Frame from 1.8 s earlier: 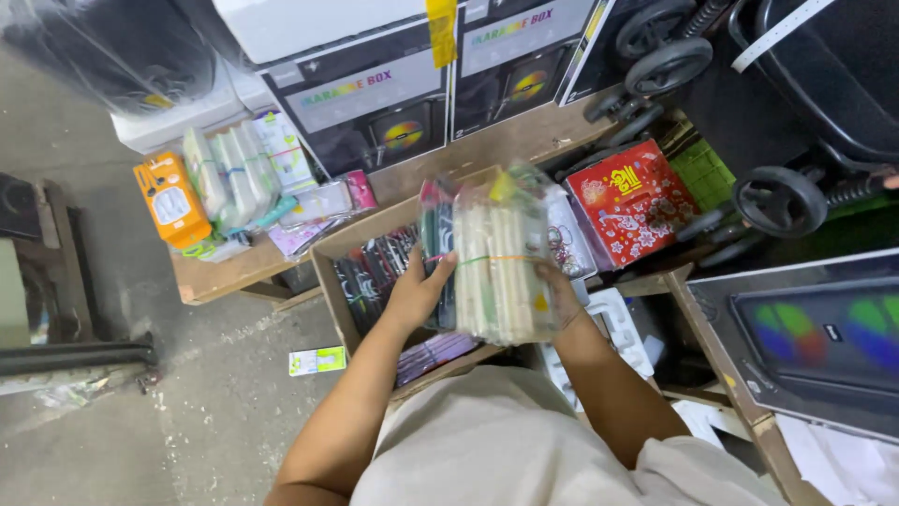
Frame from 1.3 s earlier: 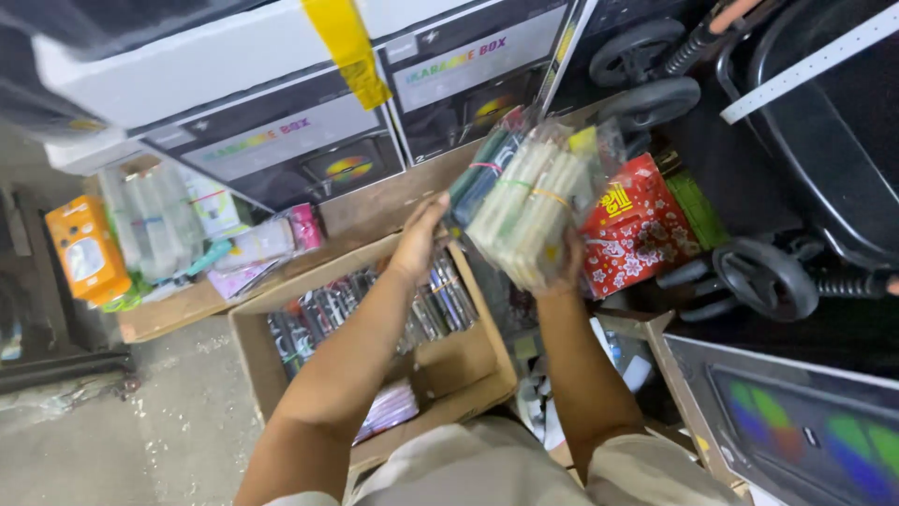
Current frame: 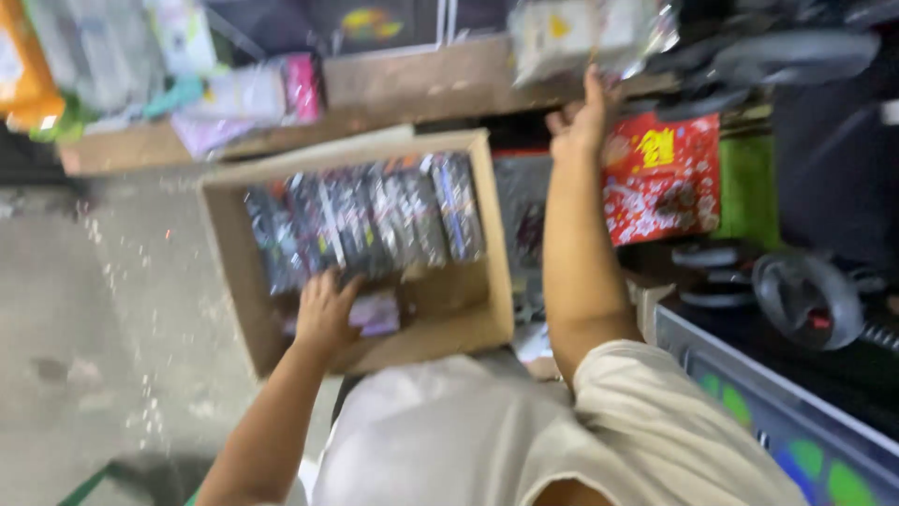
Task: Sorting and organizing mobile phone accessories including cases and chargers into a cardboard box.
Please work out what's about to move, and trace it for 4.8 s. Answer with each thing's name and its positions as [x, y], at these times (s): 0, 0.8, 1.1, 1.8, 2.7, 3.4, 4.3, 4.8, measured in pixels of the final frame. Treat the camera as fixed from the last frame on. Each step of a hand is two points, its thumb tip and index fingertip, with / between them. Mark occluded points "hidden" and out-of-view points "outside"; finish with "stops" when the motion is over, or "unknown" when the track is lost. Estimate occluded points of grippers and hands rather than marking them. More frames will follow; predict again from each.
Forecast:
stack of cream and dark phone cases: [587, 39] [590, 101] stops
purple phone case bundle: [362, 315] [370, 252] [341, 244] [356, 237] [366, 240] [347, 252] [335, 266] [333, 257]
dark phone case bundle with yellow band: [455, 207] [455, 207] [462, 226] [470, 239] [452, 300] [314, 283] [304, 295] [308, 275]
phone case bundle with pink band: [410, 215] [410, 215] [410, 215] [410, 215] [410, 215] [427, 240] [307, 302] [320, 281]
left hand: [357, 330]/[359, 274] [325, 295]/[319, 254] [265, 297]/[287, 273] [326, 311]/[342, 276] [343, 297]/[315, 274] [316, 312]/[307, 274] [284, 308]/[308, 269] [286, 291]/[321, 270]
right hand: [592, 68]/[605, 73] [469, 252]/[498, 226] [455, 259]/[494, 217] [476, 263]/[506, 214] [488, 331]/[501, 292] [427, 282]/[448, 237] [329, 368]/[336, 318] [319, 312]/[340, 257]

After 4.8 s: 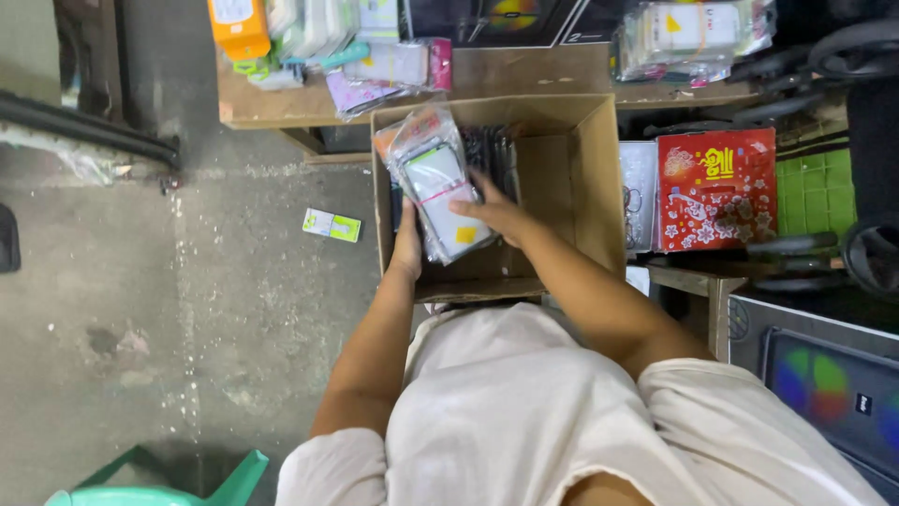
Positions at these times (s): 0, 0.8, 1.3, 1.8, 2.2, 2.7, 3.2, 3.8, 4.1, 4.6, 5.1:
purple phone case bundle: [433, 190] [497, 135] [550, 22] [547, 29] [528, 41] [541, 60] [573, 42] stops
dark phone case bundle with yellow band: [427, 186] [517, 125] [563, 3] outside [535, 20] [547, 33] [573, 22] stops
phone case bundle with pink band: [441, 188] [542, 158] [735, 5] outside outside outside outside stops
thick phone case bundle with orange header: [492, 157] [492, 157] [492, 157] [492, 157] [492, 157] [492, 157] [492, 157] [495, 150] [494, 153] [502, 146] [583, 11]
black and red phone case bundle: [461, 140] [461, 140] [461, 140] [461, 140] [461, 140] [461, 140] [457, 146] [452, 153] [448, 152] [449, 139] [458, 135]
phone case bundle with green band: [390, 177] [390, 177] [390, 177] [390, 177] [390, 177] [390, 177] [390, 177] [416, 150] [412, 152] [411, 143] [416, 141]
left hand: [406, 199]/[427, 194] [519, 142]/[451, 98] [562, 11]/[565, 8] outside/[531, 25] [549, 8]/[528, 37] [570, 22]/[572, 34] [487, 31]/[474, 14] [457, 151]/[396, 145] [457, 170]/[387, 141] [466, 174]/[417, 121] [469, 166]/[422, 116]
right hand: [454, 201]/[466, 163] [586, 173]/[555, 138] [745, 22]/[721, 11] outside outside/[705, 19] outside/[712, 21] [627, 44]/[619, 37] [526, 131]/[506, 147] [527, 135]/[505, 152] [526, 144]/[505, 153] [590, 43]/[567, 34]

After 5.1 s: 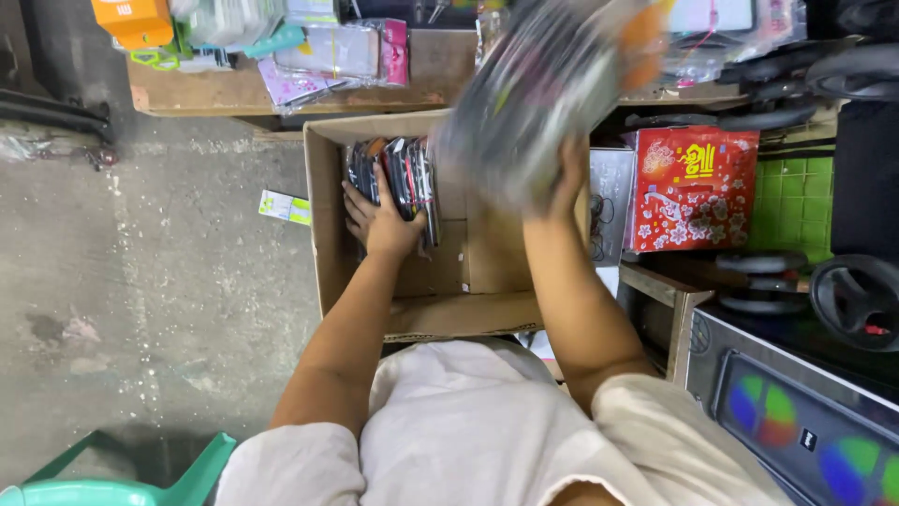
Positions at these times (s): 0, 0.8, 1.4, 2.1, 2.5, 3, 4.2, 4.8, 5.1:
open cardboard box: [449, 228] [449, 228] [449, 228] [449, 228] [449, 228] [449, 228] [472, 198] [468, 204] [439, 215]
thick phone case bundle with orange header: [548, 91] outside [581, 1] [581, 1] [581, 1] [581, 1] hidden hidden hidden
black and red phone case bundle: [413, 186] [414, 180] [426, 196] [570, 171] outside outside stops
phone case bundle with green band: [368, 183] [369, 171] [381, 190] [421, 191] [500, 57] outside hidden outside outside
left hand: [426, 215]/[372, 162] [428, 205]/[371, 153] [414, 205]/[357, 174] [393, 195]/[418, 188] [468, 71]/[483, 62] outside/[559, 8] [340, 230]/[320, 184] [320, 243]/[291, 204] [270, 235]/[254, 207]
right hand: [556, 122]/[534, 97] outside [443, 180]/[437, 183] [604, 153]/[570, 143] [752, 2]/[720, 15] [695, 20]/[710, 20] [586, 210]/[587, 190] [522, 207]/[562, 168] [418, 218]/[432, 181]

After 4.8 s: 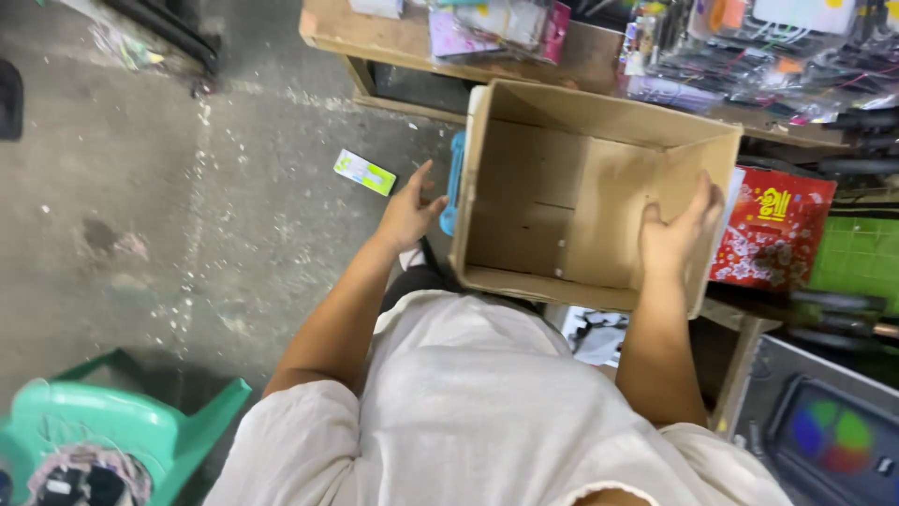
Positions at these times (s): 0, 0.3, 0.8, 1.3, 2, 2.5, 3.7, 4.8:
open cardboard box: [593, 197] [574, 200] stops
orange accessory box: outside outside outside outside outside outside [518, 189] [521, 201]
pair of lime green boxes: hidden hidden hidden outside outside outside [495, 165] [406, 182]
left hand: [446, 203]/[426, 161] [393, 187]/[381, 158] [379, 177]/[375, 158] [363, 22]/[369, 36] outside outside [494, 211]/[511, 108] [409, 186]/[409, 161]
right hand: [653, 207]/[709, 176] [559, 195]/[592, 161] [498, 175]/[508, 136] [451, 128]/[465, 88] [427, 103]/[443, 67] [431, 106]/[446, 67] [490, 187]/[566, 141] [514, 176]/[519, 162]

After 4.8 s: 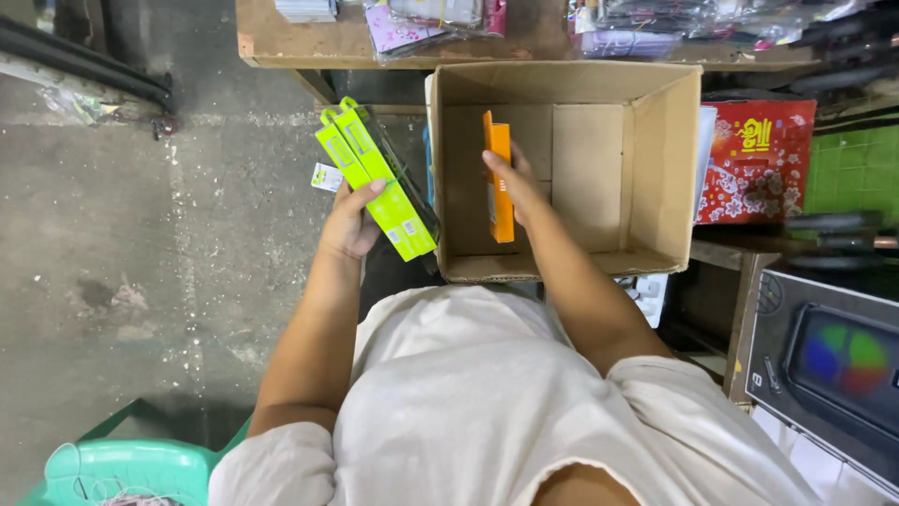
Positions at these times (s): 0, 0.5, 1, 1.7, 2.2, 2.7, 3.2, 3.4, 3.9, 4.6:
orange accessory box: [499, 177] [442, 161] [443, 120] stops
pair of lime green boxes: [377, 180] [365, 195] [403, 174] [485, 150] [464, 146] [456, 142] stops
left hand: [380, 184]/[376, 158] [372, 203]/[365, 173] [409, 176]/[404, 154] [487, 140]/[471, 115] [435, 147]/[433, 135] [409, 121]/[409, 110] outside outside outside outside
right hand: [488, 153]/[491, 137] [438, 147]/[440, 148] [466, 120]/[472, 121] [484, 185]/[500, 134] [467, 157]/[469, 140] [484, 99]/[497, 78] outside outside outside outside

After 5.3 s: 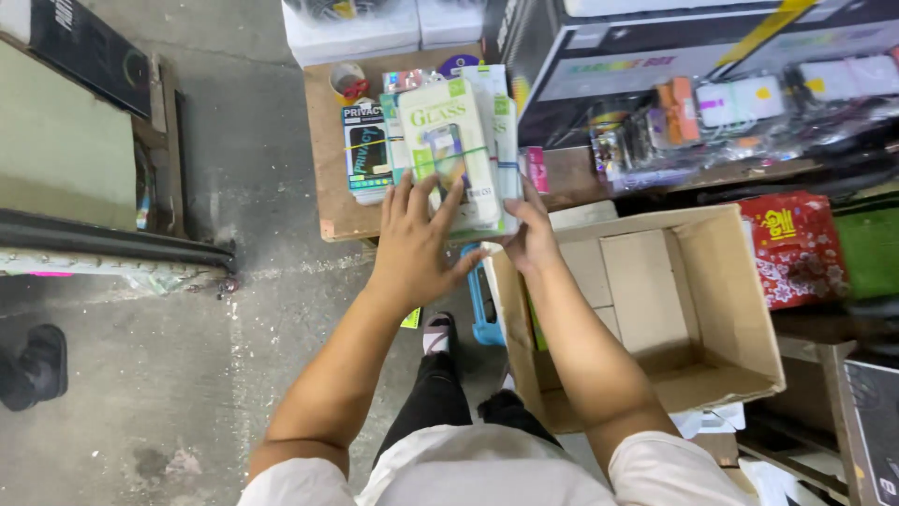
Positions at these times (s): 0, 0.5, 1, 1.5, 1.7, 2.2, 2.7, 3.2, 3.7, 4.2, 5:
glass screen protector pack with green band: [449, 155] [544, 266] [603, 309] [579, 311] [574, 297] [616, 270] [536, 281] [529, 276] [512, 272] [509, 269] hidden
stack of white screen protector packs: [461, 163] [564, 282] [617, 334] [585, 339] [562, 312] [524, 323] [503, 333] [504, 328] [492, 322] [491, 319] [581, 311]
left hand: [478, 253]/[459, 180] [575, 300]/[545, 252] [634, 348]/[565, 291] [575, 357]/[576, 314] [576, 349]/[564, 311] [509, 342]/[533, 316] [489, 350]/[515, 324] [490, 340]/[517, 317] [473, 322]/[497, 307] [466, 324]/[495, 306] [598, 329]/[565, 303]
right hand: [512, 206]/[505, 170] [648, 325]/[620, 270] [698, 408]/[660, 330] [655, 426]/[687, 345] [623, 418]/[667, 348] [658, 318]/[635, 297] [558, 314]/[555, 308] [549, 306]/[551, 295] [529, 305]/[533, 291] [524, 307]/[534, 281] [630, 378]/[653, 307]

